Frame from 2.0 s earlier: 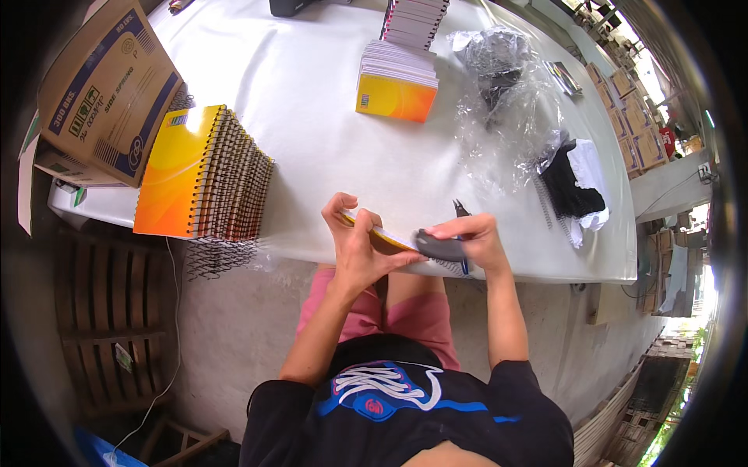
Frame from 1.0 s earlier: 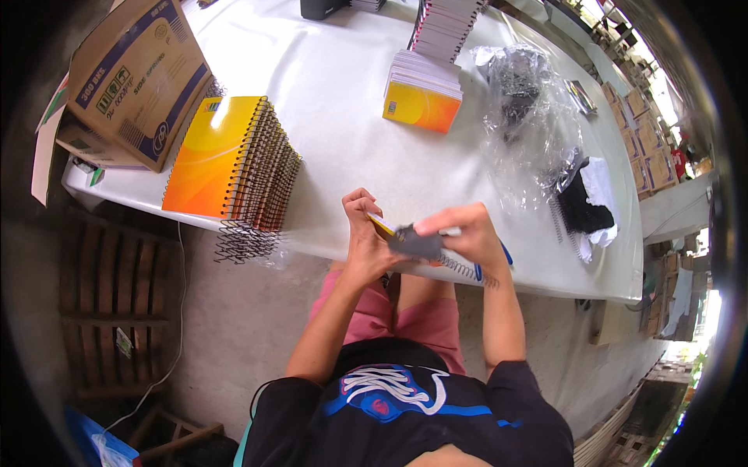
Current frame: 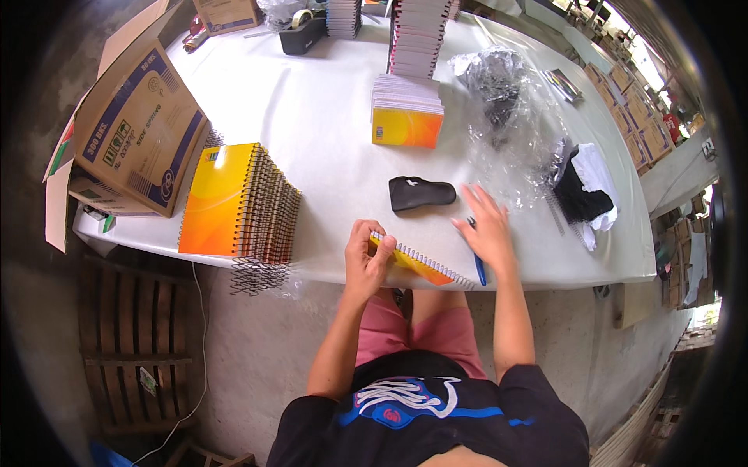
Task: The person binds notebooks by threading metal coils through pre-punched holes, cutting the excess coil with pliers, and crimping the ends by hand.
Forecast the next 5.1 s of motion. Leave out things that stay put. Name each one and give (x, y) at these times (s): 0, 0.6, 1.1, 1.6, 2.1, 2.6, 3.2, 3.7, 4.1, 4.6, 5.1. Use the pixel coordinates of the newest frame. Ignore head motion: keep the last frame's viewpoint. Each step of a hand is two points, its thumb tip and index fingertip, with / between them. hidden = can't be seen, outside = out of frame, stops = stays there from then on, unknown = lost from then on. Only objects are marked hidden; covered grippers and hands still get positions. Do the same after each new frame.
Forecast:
blue-handled cutting pliers: (479, 251) (452, 275) (426, 293) (499, 251) (518, 253) stops
yellow-orange notebook: (415, 264) (409, 221) (413, 223) (406, 226) (222, 175) (230, 194) (214, 196) stops
metal spiral coil: (423, 259) (416, 222) (427, 213) (411, 198) (183, 171) (198, 185) (187, 193) stops
metal spiral coil: hidden hidden hidden hidden hidden hidden hidden hidden (569, 173) (621, 157) (639, 244)
left hand: (401, 239)/(383, 240) (405, 246)/(394, 229) (401, 252)/(399, 238) (343, 237)/(336, 222) (163, 259)/(147, 235) (171, 250)/(179, 214) (421, 145)/(423, 96) (412, 128)/(409, 109) (405, 137)/(411, 122) (402, 138)/(412, 122) (405, 143)/(411, 123)
right hand: (458, 223)/(467, 188) (440, 293)/(443, 260) (433, 296)/(412, 279) (478, 253)/(500, 221) (225, 136)/(225, 108) (238, 161)/(243, 133) (544, 200)/(543, 194) (534, 196)/(538, 189) (569, 170)/(574, 166) (617, 159)/(629, 152) (629, 240)/(646, 242)

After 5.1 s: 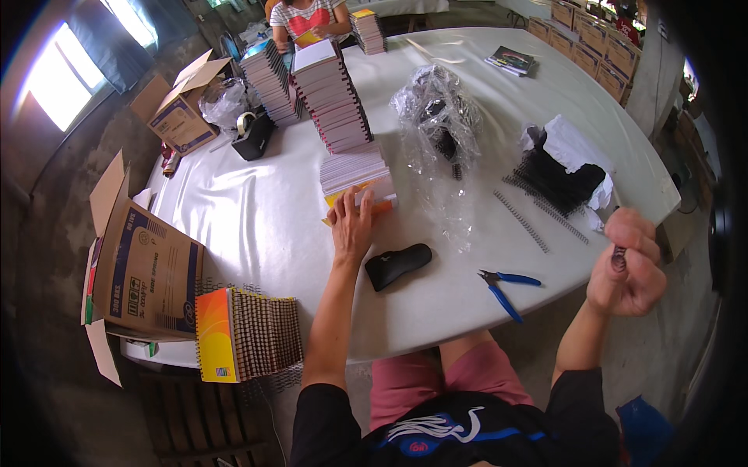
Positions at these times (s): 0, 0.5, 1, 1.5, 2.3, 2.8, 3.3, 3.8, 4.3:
black rubber pad: (397, 265) (397, 265) (397, 265) (397, 265) (397, 265) (390, 262) (426, 321) (411, 312) (405, 331)
yellow-orange notebook: (358, 205) (351, 209) (393, 321) (399, 319) (407, 320) (395, 328) (396, 326) (399, 326) (405, 323)
metal spiral coil: (618, 258) (566, 265) (468, 328) (468, 310) (465, 313) (458, 329) (447, 331) (436, 326) (445, 322)
left hand: (373, 213)/(370, 193) (386, 196)/(353, 206) (440, 320)/(398, 312) (439, 313)/(405, 309) (443, 322)/(410, 304) (430, 334)/(396, 323) (427, 330)/(396, 323) (427, 332)/(382, 311) (428, 327)/(370, 297)
right hand: (606, 256)/(627, 253) (528, 286)/(541, 273) (455, 332)/(452, 320) (458, 312)/(449, 301) (463, 310)/(450, 298) (426, 261)/(403, 248) (449, 313)/(438, 308) (447, 311)/(433, 304) (429, 314)/(410, 310)

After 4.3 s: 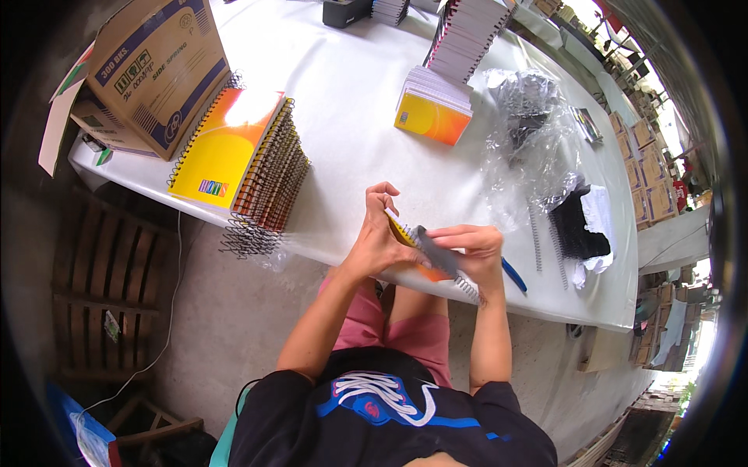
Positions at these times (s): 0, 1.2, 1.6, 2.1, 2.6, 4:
black rubber pad: (435, 252) (427, 203) stops
blue-handled cutting pliers: (512, 274) (471, 278) (432, 274) (458, 279) (498, 258) (498, 258)
yellow-orange notebook: (414, 249) (426, 215) (434, 210) (424, 223) (346, 215) (221, 141)
metal spiral coil: (449, 270) (436, 210) (441, 208) (439, 204) (320, 190) (248, 152)
left hand: (429, 266)/(392, 206) (412, 230)/(407, 209) (413, 237)/(414, 214) (386, 217)/(364, 190) (248, 309)/(211, 268) (132, 256)/(127, 214)
right hand: (442, 253)/(435, 238) (458, 281)/(471, 255) (419, 284)/(429, 257) (452, 286)/(459, 262) (439, 168)/(456, 103) (341, 74)/(360, 47)

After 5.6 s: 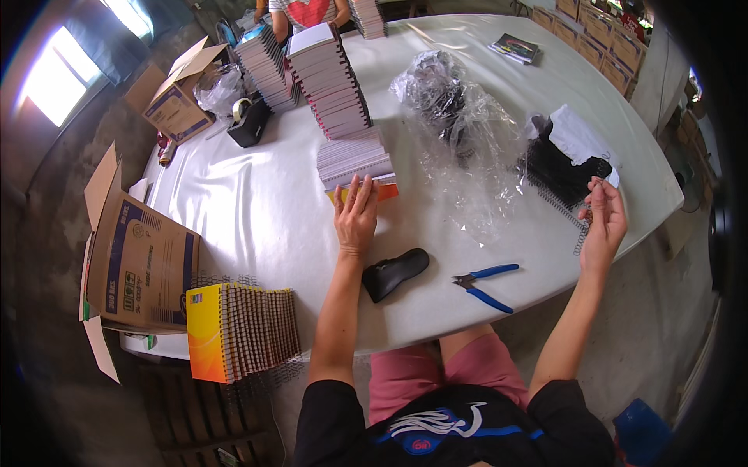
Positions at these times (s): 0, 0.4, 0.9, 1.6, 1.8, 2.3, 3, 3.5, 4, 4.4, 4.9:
black rubber pad: (395, 273) (395, 273) (395, 273) (384, 276) (392, 277) (498, 243) (505, 241) stops
yellow-orange notebook: (362, 191) (362, 194) (362, 196) (360, 201) (365, 195) (365, 204) (369, 226) (391, 300) (391, 294) stops
metal spiral coil: (587, 219) (591, 221) (590, 220) (449, 268) (458, 263) (485, 267) (530, 273) (466, 285) (458, 279) stops
left hand: (370, 197)/(375, 182) (370, 196)/(371, 169) (366, 195)/(366, 169) (367, 199)/(366, 191) (368, 193)/(368, 189) (371, 201)/(371, 196) (408, 223)/(386, 221) (439, 295)/(401, 281) (434, 284)/(406, 282) stops
right hand: (596, 187)/(592, 179) (599, 198)/(595, 186) (595, 211)/(593, 197) (412, 293)/(397, 260) (414, 289)/(397, 255) (512, 259)/(510, 225) (506, 280)/(526, 223) (462, 288)/(457, 279) (452, 281)/(439, 271) (451, 290)/(437, 279) (457, 292)/(442, 282)

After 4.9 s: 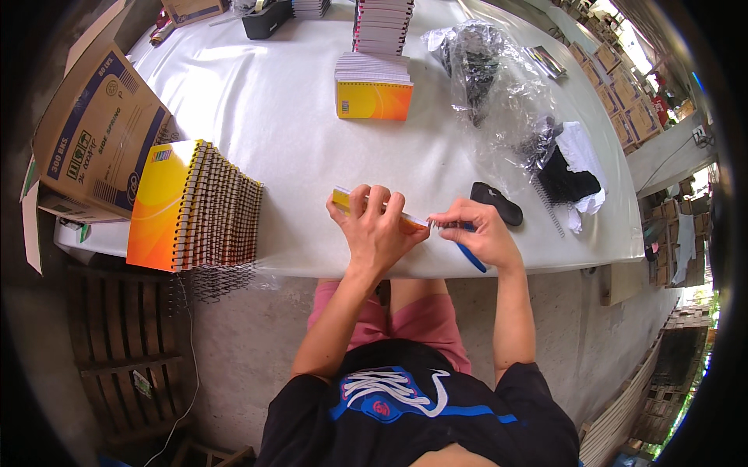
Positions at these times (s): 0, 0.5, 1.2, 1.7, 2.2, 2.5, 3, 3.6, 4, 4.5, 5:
black rubber pad: (497, 203) (497, 203) (489, 197) (429, 245) (440, 225) (395, 239) (380, 209) (431, 171) stops
blue-handled cutting pliers: (463, 242) (463, 242) (463, 242) (463, 242) (463, 242) (463, 242) (463, 242) (464, 236) (400, 251) (401, 261) (449, 226)
yellow-orange notebook: (379, 214) (384, 213) (392, 230) (388, 241) (390, 229) (378, 226) (390, 234) (374, 205) (366, 192) (359, 188) (346, 207)
metal spiral coil: (449, 224) (445, 227) (454, 249) (443, 266) (433, 251) (433, 254) (404, 235) (383, 198) (379, 191) (378, 181) (351, 184)
left hand: (420, 218)/(398, 209) (422, 224)/(401, 201) (416, 245)/(388, 225) (413, 254)/(388, 233) (410, 246)/(379, 216) (411, 245)/(361, 194) (409, 251)/(356, 196) (371, 218)/(359, 200) (366, 228)/(355, 209) (365, 228)/(359, 212) (305, 226)/(276, 204)
right hand: (442, 234)/(433, 218) (438, 224)/(430, 201) (507, 216)/(495, 198) (464, 243)/(457, 239) (436, 232)/(425, 220) (426, 223)/(412, 211) (411, 215)/(388, 205) (464, 254)/(475, 225) (396, 280)/(394, 240) (397, 287)/(395, 247) (443, 245)/(449, 215)

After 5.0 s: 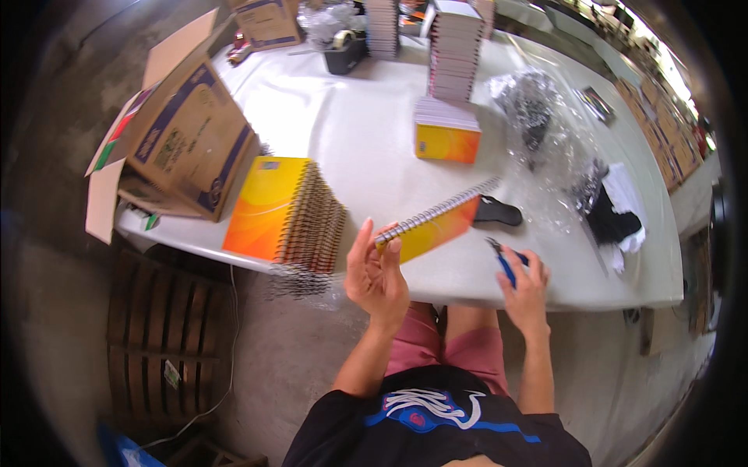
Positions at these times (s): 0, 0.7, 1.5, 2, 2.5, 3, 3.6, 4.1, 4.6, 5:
blue-handled cutting pliers: (506, 260) (534, 250) stops
yellow-orange notebook: (430, 230) (264, 184) (264, 210) (269, 202) stops
yellow-orange notebook: (446, 144) (446, 144) (446, 144) (446, 144) (442, 157) (443, 156) (437, 167) (433, 222) (436, 248) (433, 257)
metal spiral coil: (436, 211) (228, 177) (237, 197) stops
metal spiral coil: hidden hidden hidden (597, 244) (597, 244) (597, 244) (597, 244) (597, 244) (588, 244) (512, 255)
left hand: (391, 244)/(369, 223) (196, 266)/(192, 233) (205, 250)/(236, 210) (442, 249)/(440, 224) (448, 164)/(455, 142) (440, 168)/(454, 149) (453, 175)/(451, 152) (469, 234)/(446, 216) (473, 253)/(450, 242) (465, 259)/(440, 252)
right hand: (499, 278)/(506, 251) (291, 142)/(286, 124) (302, 143)/(288, 156) (470, 154)/(487, 141) (461, 164)/(469, 156) (471, 170)/(471, 142) (517, 197)/(514, 172) (583, 211)/(583, 207) (588, 249)/(590, 245) (501, 267)/(501, 251)

